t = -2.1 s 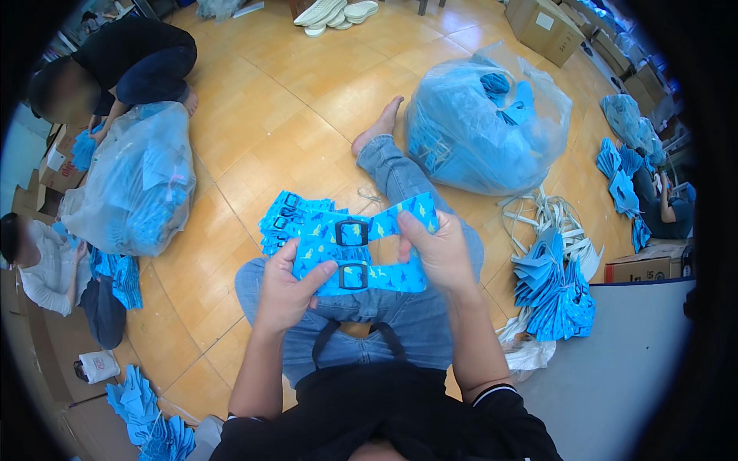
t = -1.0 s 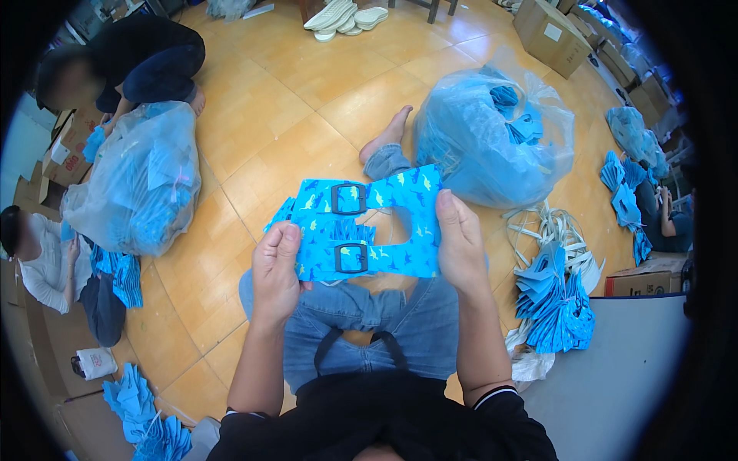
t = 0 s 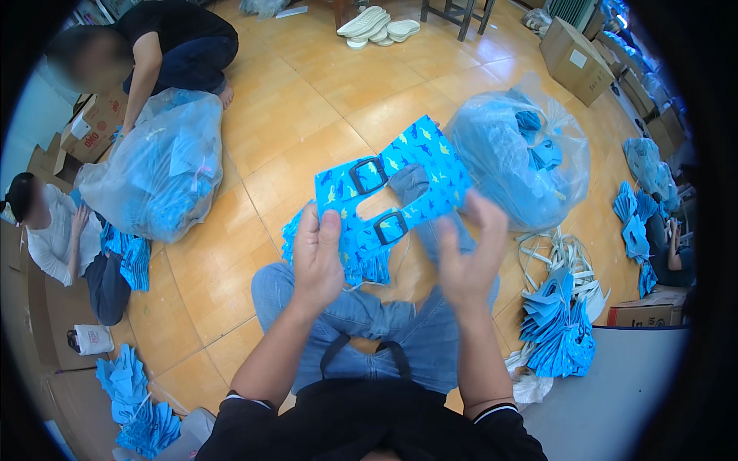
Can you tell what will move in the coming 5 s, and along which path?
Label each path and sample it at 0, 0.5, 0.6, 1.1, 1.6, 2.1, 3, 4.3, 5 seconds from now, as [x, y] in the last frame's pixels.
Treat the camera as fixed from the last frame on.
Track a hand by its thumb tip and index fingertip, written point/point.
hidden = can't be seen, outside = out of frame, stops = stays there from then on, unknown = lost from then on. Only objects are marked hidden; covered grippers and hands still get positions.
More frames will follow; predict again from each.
blue patterned sandal upper with buckles: [390, 198] [363, 238] [365, 236] [385, 263] [364, 225] [374, 224] [375, 248] [366, 234] [362, 225]
left hand: [330, 209]/[343, 207] [352, 246]/[355, 218] [356, 246]/[359, 217] [368, 273]/[384, 242] [350, 254]/[355, 223] [325, 261]/[334, 222] [318, 258]/[330, 238] [278, 227]/[308, 223] [303, 226]/[298, 214]
right hand: [434, 221]/[469, 191] [420, 235]/[397, 230] [414, 237]/[401, 220] [418, 224]/[400, 233] [388, 264]/[398, 224] [452, 237]/[446, 208] [421, 253]/[421, 241] [452, 238]/[420, 234] [416, 242]/[417, 220]

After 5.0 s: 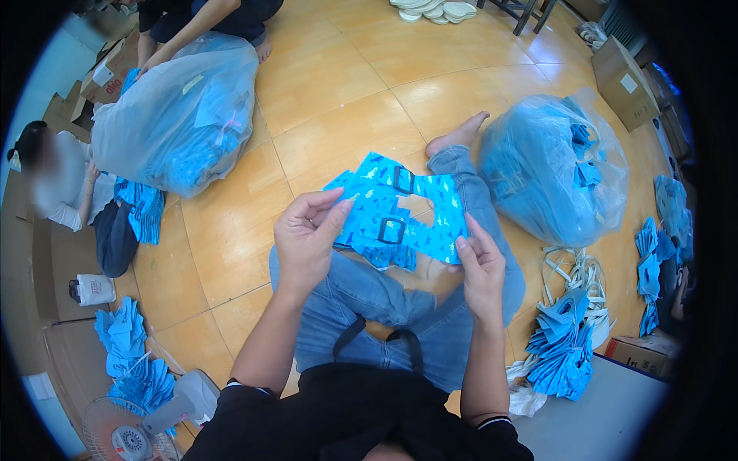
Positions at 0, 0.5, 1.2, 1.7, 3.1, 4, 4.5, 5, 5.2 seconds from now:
blue patterned sandal upper with buckles: [404, 210] [397, 151] stops
stack of blue sandal uppers: [371, 240] [371, 240] [369, 230] [393, 239] [365, 224] [369, 227] [379, 206] [381, 213] [369, 223]
left hand: [345, 203]/[341, 189] [341, 181]/[332, 172] [354, 221]/[356, 205] [357, 263]/[358, 176] [341, 232]/[342, 178] [344, 232]/[352, 193] [349, 231]/[356, 180] [352, 231]/[361, 181] [342, 233]/[352, 186]
right hand: [458, 238]/[462, 215] [423, 200]/[440, 200] [375, 235]/[392, 215] [423, 270]/[448, 213] [380, 192]/[382, 191] [381, 197]/[377, 197] [344, 210]/[365, 172] [410, 172]/[411, 168] [403, 190]/[396, 194]

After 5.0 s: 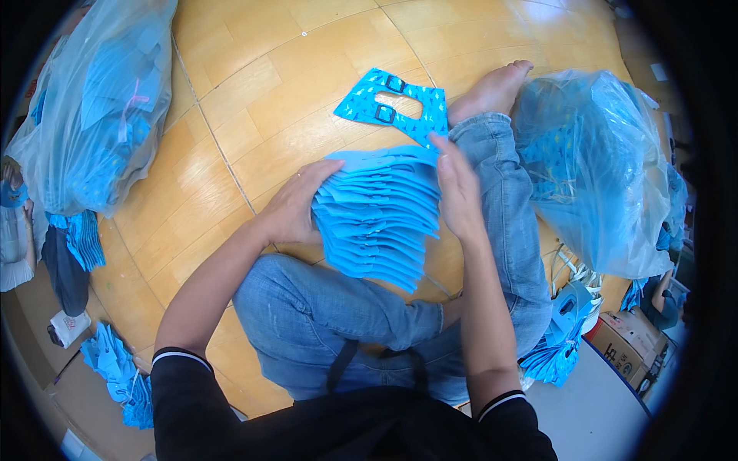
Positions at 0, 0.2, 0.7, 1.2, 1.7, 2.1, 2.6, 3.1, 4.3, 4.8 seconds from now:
stack of blue sandal uppers: [376, 214] [357, 225] [345, 208] [345, 210] [346, 210] [349, 211] [350, 210] [352, 205] [347, 230] [341, 230]
left hand: [333, 234]/[342, 161] [320, 242]/[327, 169] [306, 259]/[310, 168] [301, 268]/[319, 197] [329, 259]/[336, 234] [325, 222]/[326, 205] [328, 218]/[324, 210] [340, 208]/[346, 180] [322, 207]/[327, 177] [327, 209]/[334, 192]
right hand: [427, 161]/[423, 142] [411, 184]/[396, 176] [334, 276]/[321, 197] [359, 205]/[360, 166] [369, 190]/[373, 183] [368, 184]/[375, 185] [364, 198]/[367, 191] [364, 206]/[362, 190] [389, 297]/[410, 232] [368, 254]/[393, 190]

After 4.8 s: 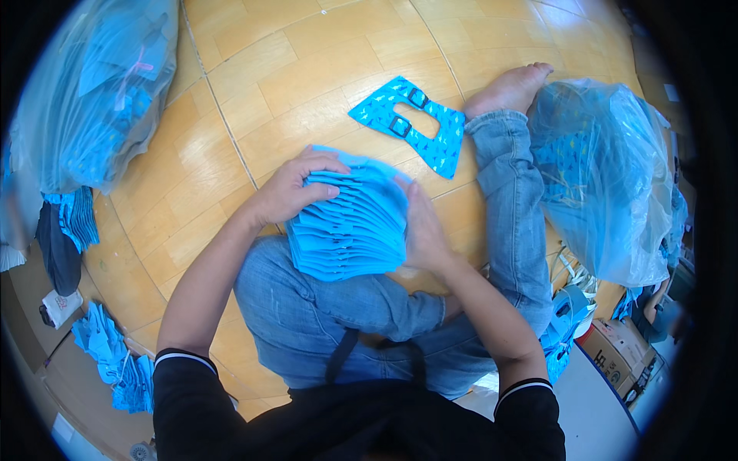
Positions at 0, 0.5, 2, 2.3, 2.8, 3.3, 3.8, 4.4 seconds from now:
stack of blue sandal uppers: [349, 216] [366, 196] [587, 416] [586, 417] [583, 406] [581, 404] stops
left hand: [337, 193]/[345, 176] [214, 147]/[257, 111] unknown
right hand: [375, 242]/[406, 179] [395, 231]/[434, 181] [555, 403]/[634, 405] [554, 398]/[630, 403] [552, 396]/[628, 388] [548, 395]/[623, 388] stops

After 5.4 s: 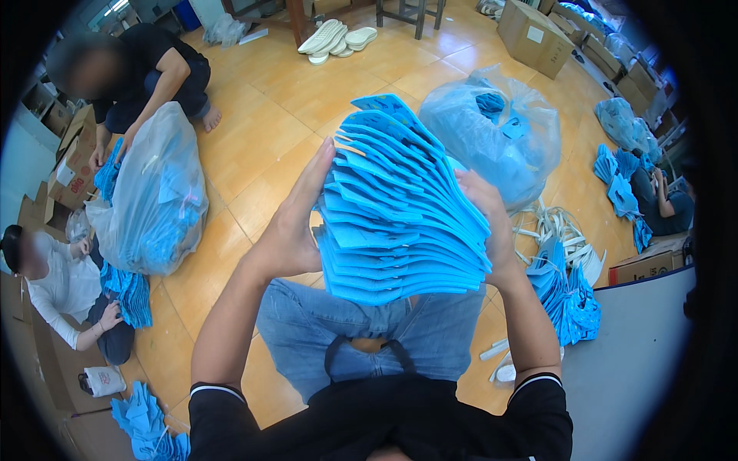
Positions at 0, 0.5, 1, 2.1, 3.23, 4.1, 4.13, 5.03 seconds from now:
stack of blue sandal uppers: [398, 207] [402, 213] [396, 218] [388, 206] [396, 195] [394, 204] [394, 203] [377, 199]
left hand: [357, 241]/[332, 142] [358, 254]/[329, 150] [355, 267]/[319, 157] [341, 239]/[285, 205] [361, 225]/[278, 174] [348, 243]/[285, 193] [346, 244]/[287, 196] [322, 235]/[280, 192]
right hand: [432, 243]/[457, 188] [440, 246]/[462, 197] [437, 250]/[457, 204] [438, 222]/[392, 215] [438, 228]/[397, 220] [450, 234]/[394, 226] [449, 234]/[393, 226] [432, 222]/[377, 216]

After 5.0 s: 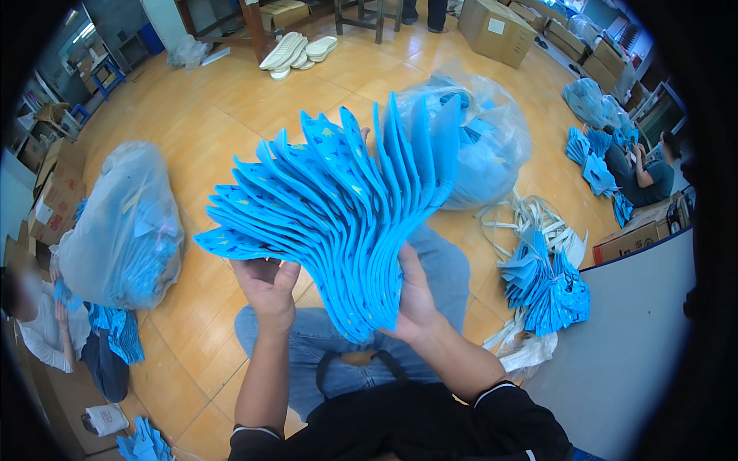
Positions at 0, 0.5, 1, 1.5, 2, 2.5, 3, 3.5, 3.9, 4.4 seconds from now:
left hand: [292, 260]/[248, 220] [294, 258]/[242, 220] [296, 251]/[240, 211] [295, 254]/[234, 213] [293, 259]/[242, 223] [293, 262]/[243, 223] [297, 261]/[246, 223] [305, 261]/[255, 223] [318, 259]/[251, 217] [322, 265]/[238, 217]

